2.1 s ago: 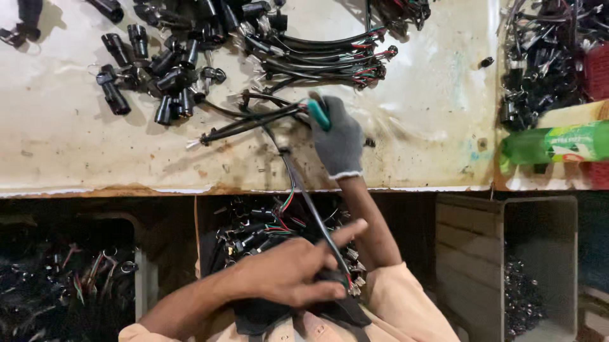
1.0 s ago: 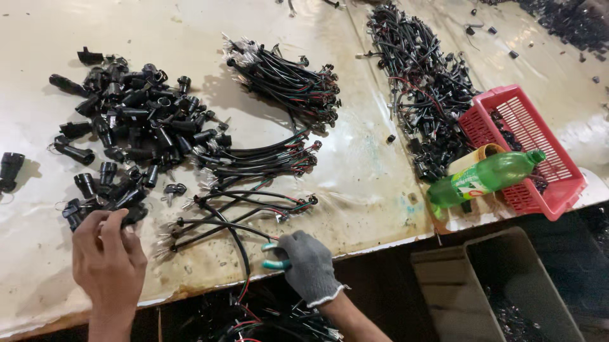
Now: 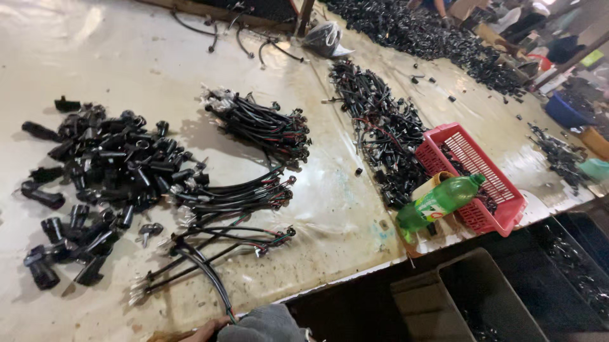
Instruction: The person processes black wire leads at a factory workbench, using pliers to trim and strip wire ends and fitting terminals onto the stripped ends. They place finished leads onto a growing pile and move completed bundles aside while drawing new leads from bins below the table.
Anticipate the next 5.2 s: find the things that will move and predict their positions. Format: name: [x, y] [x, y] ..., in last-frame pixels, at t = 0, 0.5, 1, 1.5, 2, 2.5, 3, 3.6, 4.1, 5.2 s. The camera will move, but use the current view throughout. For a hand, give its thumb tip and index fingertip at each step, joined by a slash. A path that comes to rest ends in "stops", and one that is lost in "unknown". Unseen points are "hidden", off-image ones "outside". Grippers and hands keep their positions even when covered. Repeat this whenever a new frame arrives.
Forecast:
teal-handled pliers: [258, 296] [257, 318] [273, 261] [193, 283] [226, 274] [255, 282] [261, 274] outside [279, 285] [252, 281]
black wire lead: [211, 276] [204, 275] [206, 282] outside hidden hidden hidden hidden hidden hidden
black wire lead: [215, 272] [215, 272] [215, 272] [215, 272] [215, 235] [220, 244] [215, 248] [201, 276] [204, 268] hidden
black ignition lock barrel: [229, 332] [229, 340] [229, 341] outside hidden hidden hidden hidden hidden hidden
black ignition lock barrel: [42, 269] [42, 269] [42, 269] [42, 269] [47, 279] [52, 289] [67, 303] outside outside hidden
right hand: [234, 321]/[227, 298] [238, 323]/[239, 314] [255, 284]/[256, 281] [199, 290]/[193, 268] [231, 263]/[225, 254] [259, 282]/[257, 270] [264, 276]/[261, 258] outside/[231, 334] [250, 301]/[255, 294] [247, 272]/[242, 257]

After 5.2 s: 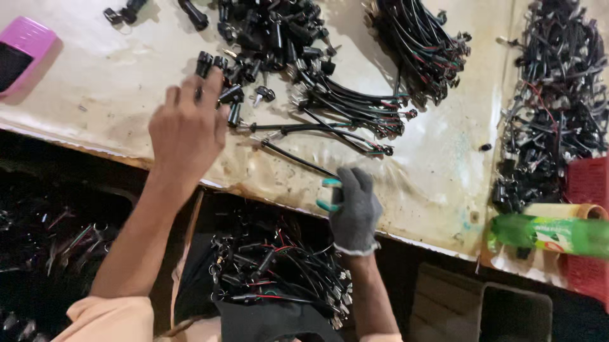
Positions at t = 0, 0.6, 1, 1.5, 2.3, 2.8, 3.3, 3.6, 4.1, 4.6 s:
teal-handled pliers: [332, 195] [344, 208] [349, 204] [334, 216] [347, 142] [317, 174] [352, 195] [353, 185] [351, 180] [329, 228]
black wire lead: [300, 161] [306, 176] [304, 176] [282, 168] hidden hidden hidden hidden hidden hidden
black wire lead: hidden hidden hidden hidden [316, 126] [282, 141] [297, 151] [302, 149] [304, 154] [287, 168]
black wire lead: [343, 135] [343, 135] [343, 135] [343, 135] [323, 121] [306, 135] [320, 155] stops
black ignition lock barrel: [202, 87] [233, 148] [293, 225] [298, 221] [275, 228] hidden hidden hidden hidden hidden
black ignition lock barrel: [133, 6] [133, 6] [133, 6] [133, 6] [133, 6] [133, 6] [154, 27] [298, 216] [258, 200] [290, 227]
left hand: [225, 109]/[219, 82] [225, 150]/[242, 132] [300, 234]/[302, 222] [302, 223]/[305, 213] [274, 247]/[291, 224] [190, 64]/[166, 29] [168, 22]/outside [287, 214]/[309, 211] [260, 211]/[265, 198] [298, 228]/[303, 220]
right hand: [331, 184]/[335, 169] [350, 220]/[356, 196] [352, 210]/[360, 187] [310, 222]/[313, 212] [361, 143]/[358, 122] [326, 173]/[323, 158] [360, 199]/[358, 179] [360, 183]/[359, 170] [353, 183]/[354, 166] [310, 224]/[312, 221]

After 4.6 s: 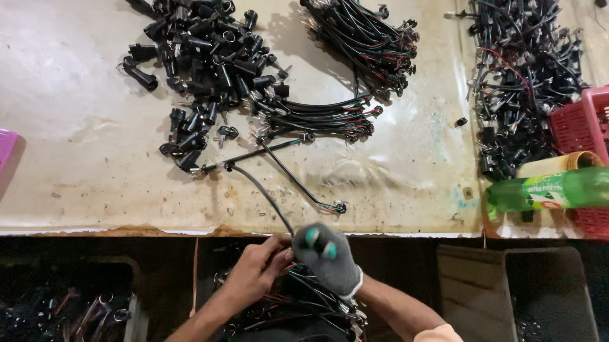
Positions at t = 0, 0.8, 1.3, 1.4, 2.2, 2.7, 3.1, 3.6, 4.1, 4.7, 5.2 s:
teal-handled pliers: [320, 243] [378, 257] [328, 215] [334, 217] [329, 181] [330, 180] [358, 185] [342, 201] [303, 277] [308, 270] [327, 259]
black wire lead: [265, 195] [259, 218] [311, 297] hidden hidden hidden hidden hidden hidden hidden hidden
black wire lead: [295, 181] [295, 181] [289, 175] [291, 179] [290, 154] [287, 158] [301, 167] [291, 179] [243, 230] [270, 209] [286, 200]
black ignition lock barrel: [188, 161] [188, 161] [188, 161] [188, 161] [294, 261] [265, 241] [284, 254] [276, 255] [274, 266] [284, 260] [291, 253]
left hand: [290, 250]/[294, 240] [295, 263]/[302, 250] [274, 323]/[282, 291] [268, 243]/[267, 219] [300, 272]/[311, 251] [271, 236]/[272, 244] [287, 252]/[298, 243] [281, 251]/[290, 246] [284, 257]/[294, 256] [284, 253]/[293, 253] [288, 250]/[298, 248]
right hand: [300, 244]/[301, 240] [338, 260]/[348, 253] [336, 215]/[330, 194] [334, 216]/[331, 197] [338, 187]/[343, 183] [334, 186]/[342, 181] [333, 201]/[335, 205] [328, 206]/[333, 203] [295, 269]/[295, 256] [296, 267]/[297, 253] [307, 254]/[310, 240]

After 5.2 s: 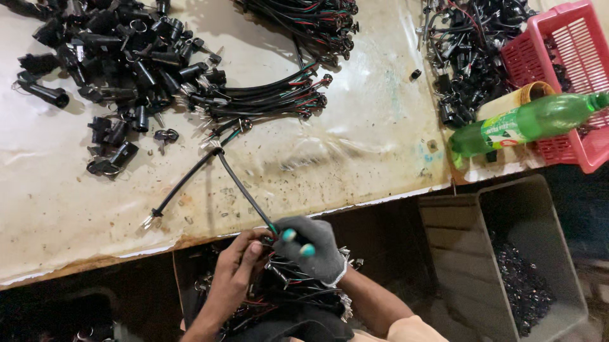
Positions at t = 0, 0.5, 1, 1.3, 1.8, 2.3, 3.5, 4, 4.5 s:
teal-handled pliers: [297, 243] [336, 200] [254, 156] [264, 180] [268, 199] [279, 196] [350, 211] [201, 163] [284, 160]
black wire lead: [245, 193] [245, 209] [316, 282] hidden hidden hidden hidden hidden hidden
black wire lead: [190, 174] [190, 174] [193, 172] [206, 177] [205, 179] [234, 170] [228, 256] [301, 284] hidden
black ignition lock barrel: [264, 244] [267, 260] [272, 277] hidden hidden hidden hidden hidden hidden
black ignition lock barrel: [122, 156] [122, 156] [122, 156] [122, 156] [116, 152] [255, 243] [275, 262] [257, 281] hidden
left hand: [258, 243]/[270, 238] [267, 257]/[275, 243] [275, 299]/[260, 296] [177, 204]/[164, 183] [139, 147]/[115, 137] [254, 247]/[261, 233] [279, 264]/[281, 244] [264, 311]/[246, 310] [221, 294]/[222, 275]
right hand: [277, 243]/[276, 229] [316, 215]/[313, 208] [264, 146]/[246, 130] [272, 184]/[255, 166] [278, 200]/[279, 189] [280, 196]/[283, 175] [318, 234]/[321, 228] [197, 157]/[195, 145] [287, 153]/[294, 146]

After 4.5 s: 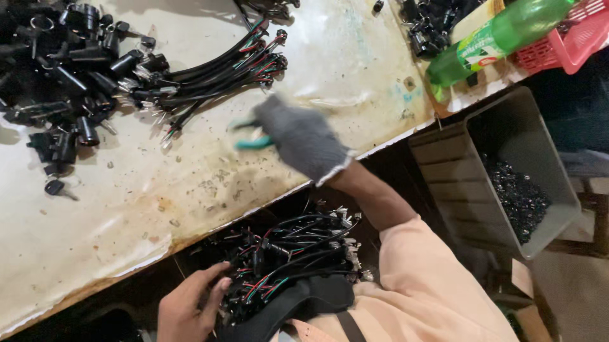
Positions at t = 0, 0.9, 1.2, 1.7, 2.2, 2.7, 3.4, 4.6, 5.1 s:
teal-handled pliers: [251, 135] [285, 144] [232, 99] [233, 182] [273, 175] [267, 197] [293, 195] [310, 169] [274, 201]
black wire lead: hidden hidden hidden [205, 166] [214, 177] [206, 187] [218, 183] [341, 265] hidden
black wire lead: hidden hidden hidden [198, 161] [220, 149] [220, 149] [220, 149] [220, 149] [214, 167]
bunch of black lock barrels: hidden hidden [93, 170] [97, 177] [81, 187] [81, 187] [81, 187] [81, 187] [44, 196]
black ignition lock barrel: hidden hidden hidden hidden hidden [185, 234] [233, 251] [267, 248] hidden
left hand: [227, 281]/[223, 263] [143, 152]/[132, 140] [144, 158]/[131, 149] [154, 213]/[143, 212] [170, 227]/[165, 225] [204, 214]/[194, 212] [233, 250]/[238, 231] [259, 271]/[262, 243] [97, 174]/[103, 145]
right hand: [253, 127]/[258, 118] [289, 138]/[288, 117] [228, 73]/[225, 65] [245, 171]/[245, 164] [282, 167]/[282, 158] [278, 188]/[277, 179] [277, 207]/[274, 199] [297, 163]/[294, 156] [279, 184]/[269, 175]

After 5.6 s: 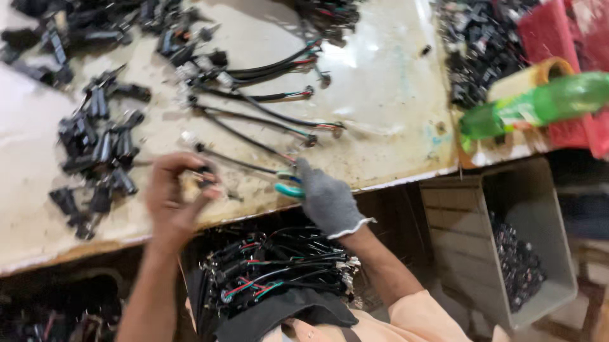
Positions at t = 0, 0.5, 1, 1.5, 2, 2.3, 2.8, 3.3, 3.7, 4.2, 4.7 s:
teal-handled pliers: [290, 184] [269, 290] [353, 234] [303, 161] [305, 185] [290, 177] [277, 269] [353, 227] [388, 243] [300, 177] [291, 177]
black wire lead: [240, 163] [239, 183] [206, 231] [305, 265] hidden hidden hidden hidden hidden hidden hidden
black wire lead: [257, 120] [257, 120] [257, 120] [255, 122] [246, 141] [242, 140] [238, 173] [229, 187] [219, 196] hidden hidden
black ignition lock barrel: [202, 177] [249, 247] [259, 256] [262, 255] hidden hidden hidden hidden hidden hidden hidden
black ignition lock barrel: hidden hidden hidden hidden hidden [187, 32] [259, 233] [259, 239] [268, 242] hidden hidden
black ignition lock barrel: hidden hidden hidden hidden hidden hidden [184, 53] [184, 53] [184, 53] [170, 74] [155, 96]
left hand: [219, 187]/[193, 163] [260, 253]/[262, 234] [262, 264]/[258, 247] [261, 291]/[273, 257] [232, 44]/[232, 21] [217, 22]/[211, 4] [267, 232]/[273, 222] [268, 243]/[267, 224] [284, 245]/[258, 191] [240, 98]/[236, 78] [194, 95]/[169, 76]
right hand: [302, 184]/[302, 157] [271, 260]/[260, 253] [313, 240]/[317, 239] [308, 157]/[301, 141] [309, 177]/[309, 168] [302, 173]/[300, 153] [279, 254]/[270, 244] [314, 233]/[318, 225] [354, 230]/[352, 229] [301, 178]/[293, 158] [297, 178]/[297, 163]

